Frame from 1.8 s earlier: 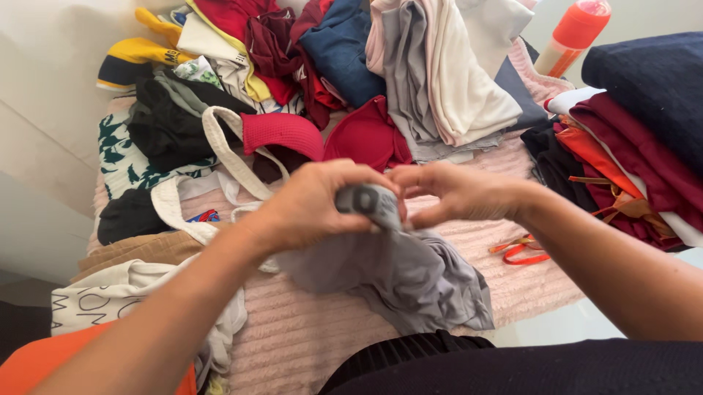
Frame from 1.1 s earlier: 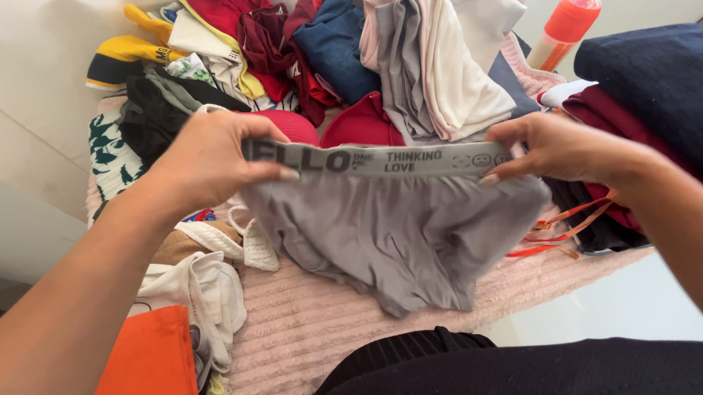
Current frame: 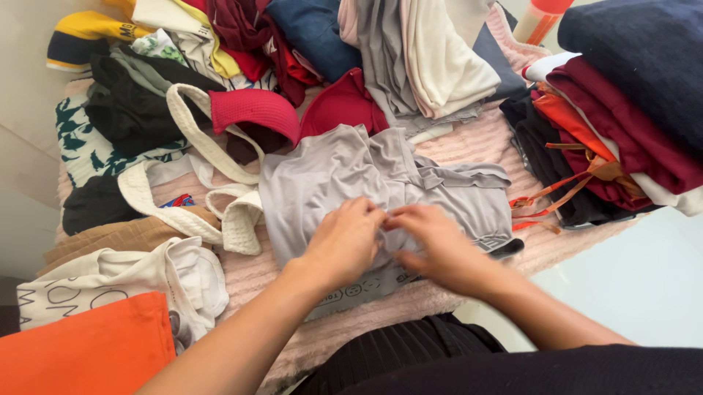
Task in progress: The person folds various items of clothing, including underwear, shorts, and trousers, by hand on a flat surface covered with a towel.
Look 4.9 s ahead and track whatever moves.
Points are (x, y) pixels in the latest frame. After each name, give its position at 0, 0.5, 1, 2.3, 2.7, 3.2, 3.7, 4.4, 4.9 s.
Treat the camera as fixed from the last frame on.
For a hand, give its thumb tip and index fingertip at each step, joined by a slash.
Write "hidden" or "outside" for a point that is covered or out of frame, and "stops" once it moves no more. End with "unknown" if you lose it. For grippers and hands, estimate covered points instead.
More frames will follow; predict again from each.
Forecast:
gray boxer briefs with lettered waistband: (379, 208) (387, 206) (384, 210) (427, 143) (433, 126) (410, 129) (409, 239) (423, 248) (392, 234)
left hand: (374, 242)/(380, 221) (336, 217)/(338, 192) (369, 170)/(366, 139) (323, 83)/(331, 84) (280, 56)/(296, 60) (289, 173)/(275, 162) (337, 339)/(332, 346) (459, 226)/(459, 192) (353, 183)/(345, 166)
right hand: (399, 258)/(386, 228) (469, 194)/(471, 171) (465, 161)/(469, 143) (575, 135)/(558, 115) (624, 74)/(600, 54) (568, 127)/(560, 100) (517, 248)/(506, 224) (494, 211)/(497, 203) (461, 181)/(463, 176)

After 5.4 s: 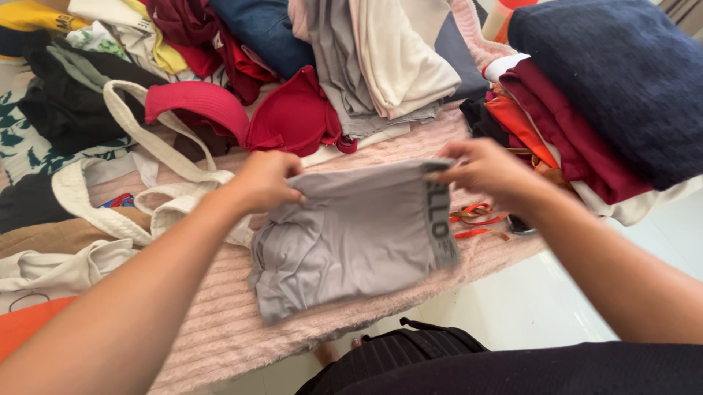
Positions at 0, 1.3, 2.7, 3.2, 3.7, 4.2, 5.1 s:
gray boxer briefs with lettered waistband: (354, 233) (369, 247) (406, 224) (404, 225) (400, 222) (399, 217) (401, 224)
left hand: (302, 201)/(301, 179) (364, 294)/(347, 336) (346, 257)/(359, 260) (330, 245)/(340, 216) (415, 261)/(397, 204) (351, 260)/(358, 235) (383, 244)/(360, 207)
right hand: (437, 180)/(440, 177) (421, 199)/(410, 186) (483, 237)/(479, 234) (492, 239)/(470, 212) (415, 251)/(416, 200) (469, 241)/(445, 215) (425, 246)/(422, 203)

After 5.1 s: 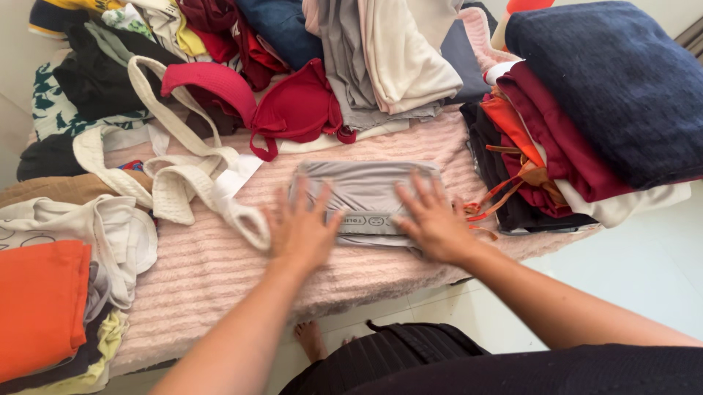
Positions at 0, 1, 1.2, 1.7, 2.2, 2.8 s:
gray boxer briefs with lettered waistband: (368, 201) (255, 221) (137, 271) (6, 336) outside outside
left hand: (347, 215)/(331, 180) (186, 227)/(167, 204) (26, 297)/(5, 260) outside (9, 337)/outside (58, 297)/(5, 240)
right hand: (390, 224)/(392, 185) (324, 187)/(324, 165) (230, 236)/(228, 208) (93, 306)/(107, 268) (34, 356)/(10, 297) (46, 322)/(38, 283)

